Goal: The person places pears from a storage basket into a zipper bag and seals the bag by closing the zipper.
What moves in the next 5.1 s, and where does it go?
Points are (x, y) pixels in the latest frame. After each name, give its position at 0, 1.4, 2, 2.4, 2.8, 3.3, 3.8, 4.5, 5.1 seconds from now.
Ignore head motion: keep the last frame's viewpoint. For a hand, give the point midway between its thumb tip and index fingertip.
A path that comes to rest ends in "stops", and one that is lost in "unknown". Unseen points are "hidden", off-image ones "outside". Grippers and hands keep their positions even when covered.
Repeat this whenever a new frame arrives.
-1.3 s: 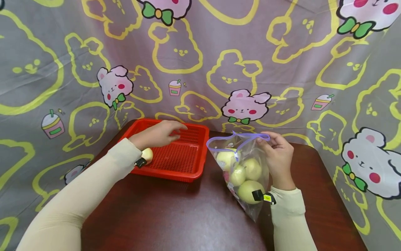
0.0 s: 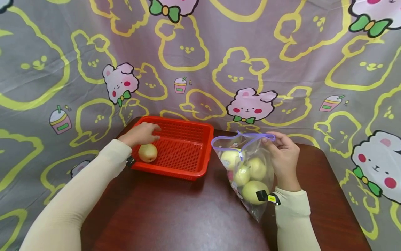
yellow-green pear: (148, 153) (149, 152) (153, 151) (154, 152) (161, 144) (167, 135) (170, 132) (173, 126) (183, 126)
left hand: (160, 135) (147, 145) (158, 148) (160, 152) (165, 142) (170, 135) (173, 132) (175, 124) (185, 125)

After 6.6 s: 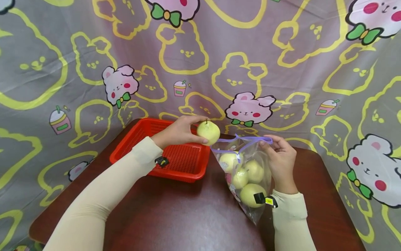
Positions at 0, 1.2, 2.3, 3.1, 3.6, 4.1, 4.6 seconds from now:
yellow-green pear: (208, 132) (224, 136) (234, 146) (238, 151) (242, 153) (242, 158) (252, 175)
left hand: (208, 131) (225, 135) (234, 145) (238, 149) (241, 151) (240, 156) (236, 156)

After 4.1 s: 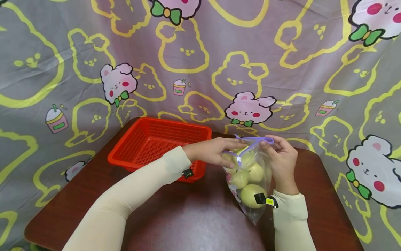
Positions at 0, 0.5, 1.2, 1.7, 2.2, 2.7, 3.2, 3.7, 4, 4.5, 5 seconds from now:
yellow-green pear: (243, 158) (253, 176) (255, 176) (252, 177) (249, 180) (247, 180) hidden hidden hidden hidden hidden
left hand: (241, 157) (237, 156) (223, 149) (226, 135) (239, 138) (240, 139) (240, 139) (238, 138) (237, 137) (233, 132) (229, 128)
right hand: (264, 139) (266, 138) (267, 138) (270, 141) (267, 144) (259, 156) (232, 164) (237, 161) (238, 163) (249, 163) (262, 161)

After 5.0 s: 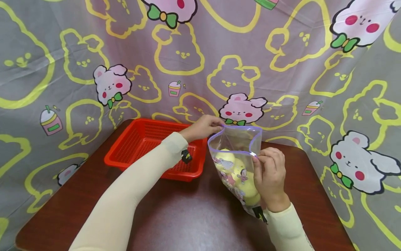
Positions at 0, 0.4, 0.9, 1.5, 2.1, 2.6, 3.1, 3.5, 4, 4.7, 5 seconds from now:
clear printed bag with purple zipper: (238, 167) (238, 166) (243, 165) (248, 164) (249, 165) (247, 161) stops
left hand: (225, 128) (218, 128) (212, 128) (211, 133) (214, 137) (215, 130) (217, 132) stops
right hand: (258, 159) (266, 157) (282, 154) (302, 148) (303, 146) (297, 140) (290, 145) (290, 142) stops

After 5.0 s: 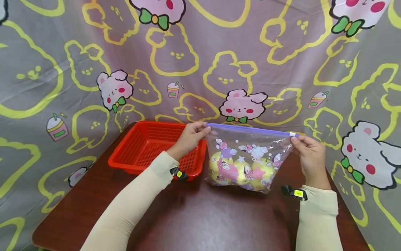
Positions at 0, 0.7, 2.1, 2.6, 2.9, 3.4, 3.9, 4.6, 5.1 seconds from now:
left hand: (212, 131) (216, 128) (287, 133) (291, 133) (288, 133) (290, 135) (289, 135) (285, 134) (282, 133)

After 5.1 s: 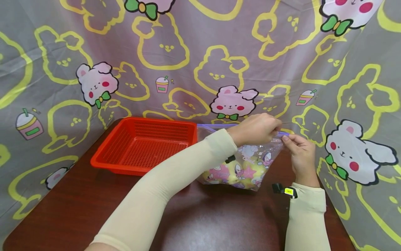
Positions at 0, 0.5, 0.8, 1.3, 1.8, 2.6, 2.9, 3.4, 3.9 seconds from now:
left hand: (275, 132) (272, 132) (272, 132) (269, 133) (266, 132) (263, 131) (263, 131) (262, 135) (263, 138)

